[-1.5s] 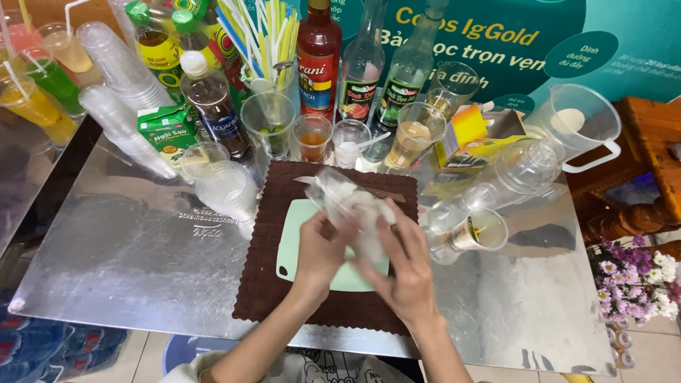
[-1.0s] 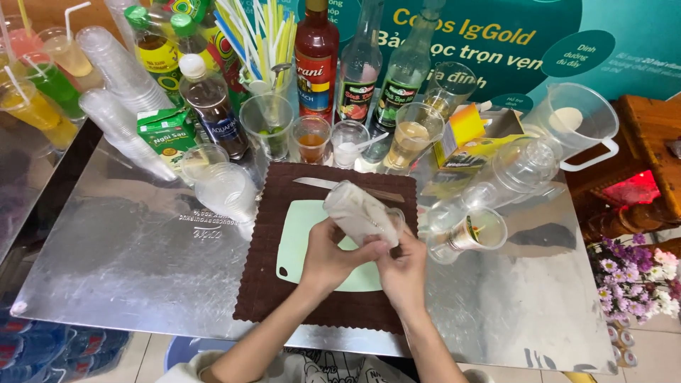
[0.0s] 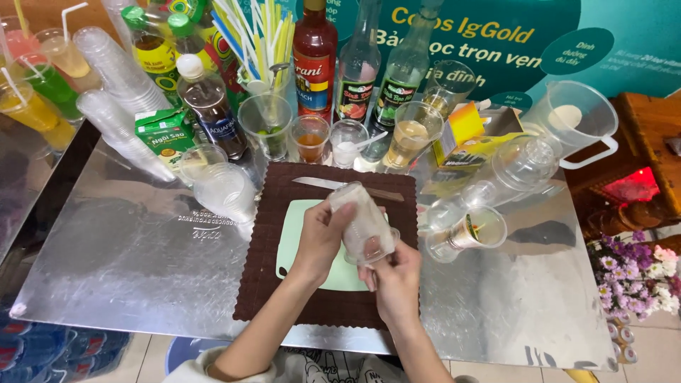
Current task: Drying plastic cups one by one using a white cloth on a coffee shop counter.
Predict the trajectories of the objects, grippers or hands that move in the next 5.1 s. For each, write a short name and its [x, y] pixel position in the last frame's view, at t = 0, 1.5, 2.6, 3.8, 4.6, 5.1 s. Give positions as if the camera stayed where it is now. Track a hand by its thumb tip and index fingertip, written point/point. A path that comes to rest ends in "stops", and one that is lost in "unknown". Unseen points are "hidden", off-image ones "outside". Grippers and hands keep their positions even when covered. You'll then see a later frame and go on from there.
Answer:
white cloth: [364, 223] [370, 221] [403, 251] [392, 250] [397, 250] [407, 250]
clear plastic cup: [363, 222] [366, 218] [32, 75] hidden hidden hidden
clear plastic cup: [225, 191] [225, 191] [225, 191] [221, 183] [161, 151] [165, 130]
left hand: [356, 201]/[369, 211] [346, 185]/[354, 215] [27, 58]/outside [215, 209]/[206, 210] [172, 166]/[134, 123] [177, 143]/[200, 127]
right hand: [369, 237]/[365, 250] [372, 248]/[374, 239] [419, 271]/[403, 226] [413, 261]/[390, 233] [417, 264]/[395, 231] [426, 264]/[404, 232]

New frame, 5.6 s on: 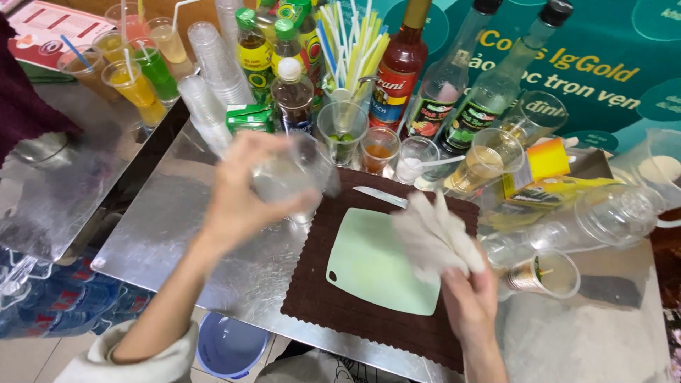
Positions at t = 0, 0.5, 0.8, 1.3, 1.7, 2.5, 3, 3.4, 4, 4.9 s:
white cloth: [436, 236] [388, 238] [393, 230] [422, 236] [442, 245] [418, 285] [423, 282] [466, 275] [421, 293] [463, 270]
clear plastic cup: [295, 172] [381, 235] [396, 234] [428, 245] [447, 250] [425, 290] [427, 286] [389, 222] [403, 244] [415, 256]
left hand: [314, 196]/[299, 145] [393, 266]/[399, 207] [434, 263]/[417, 196] [461, 281]/[459, 235] [423, 259]/[445, 207] [430, 278]/[468, 241] [435, 286]/[456, 255] [388, 211]/[394, 186] [426, 227]/[422, 219] [412, 221]/[442, 226]
right hand: [445, 267]/[447, 230] [405, 243]/[404, 230] [423, 243]/[431, 245] [434, 257]/[425, 224] [444, 271]/[448, 268] [426, 296]/[426, 279] [442, 294]/[427, 270] [468, 306]/[466, 285] [428, 310]/[440, 281] [469, 296]/[479, 261]

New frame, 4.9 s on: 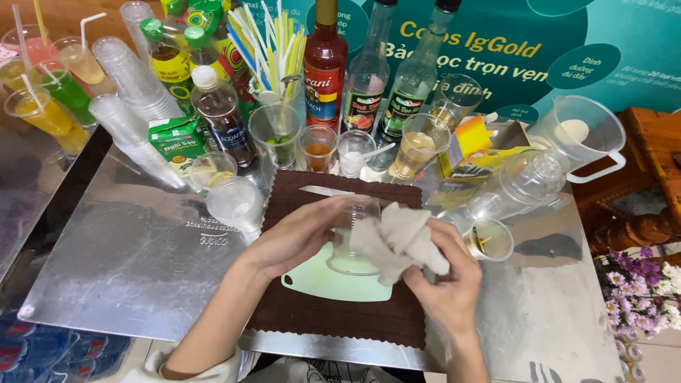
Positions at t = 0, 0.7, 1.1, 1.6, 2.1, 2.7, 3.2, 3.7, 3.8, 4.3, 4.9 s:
white cloth: [400, 242] [406, 224] [404, 226] [399, 227] [392, 227] [397, 227] [392, 229] [392, 232] [388, 231] [395, 231] [395, 237]
clear plastic cup: [355, 236] [372, 222] [360, 217] [365, 218] [359, 217] [364, 212] [355, 213] [364, 218] [363, 216] [357, 217] [362, 214]
left hand: [342, 201]/[374, 203] [353, 243]/[349, 189] [369, 250]/[355, 195] [339, 240]/[351, 188] [375, 256]/[346, 192] [374, 251]/[360, 200] [367, 249]/[352, 200] [364, 246]/[354, 197] [373, 251]/[359, 201] [350, 238]/[343, 197] [344, 228]/[362, 204]
right hand: [409, 264]/[412, 230] [405, 253]/[429, 213] [394, 243]/[409, 212] [394, 239]/[404, 211] [383, 242]/[398, 209] [386, 241]/[402, 209] [383, 247]/[397, 213] [382, 241]/[390, 215] [383, 240]/[388, 215] [387, 246]/[399, 213] [383, 254]/[397, 219]

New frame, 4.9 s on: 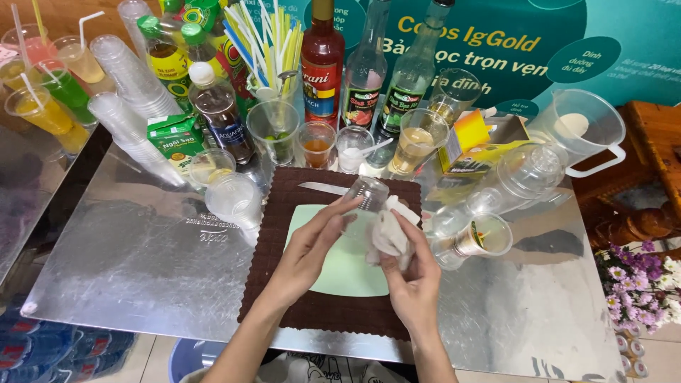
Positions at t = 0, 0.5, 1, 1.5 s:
clear plastic cup: [360, 211] [367, 210] [370, 208] [375, 209]
left hand: [341, 225]/[360, 200] [340, 224]/[332, 183] [344, 231]/[335, 188] [354, 235]/[344, 192]
right hand: [381, 250]/[395, 215] [386, 252]/[400, 220] [380, 253]/[392, 226] [382, 260]/[393, 234]

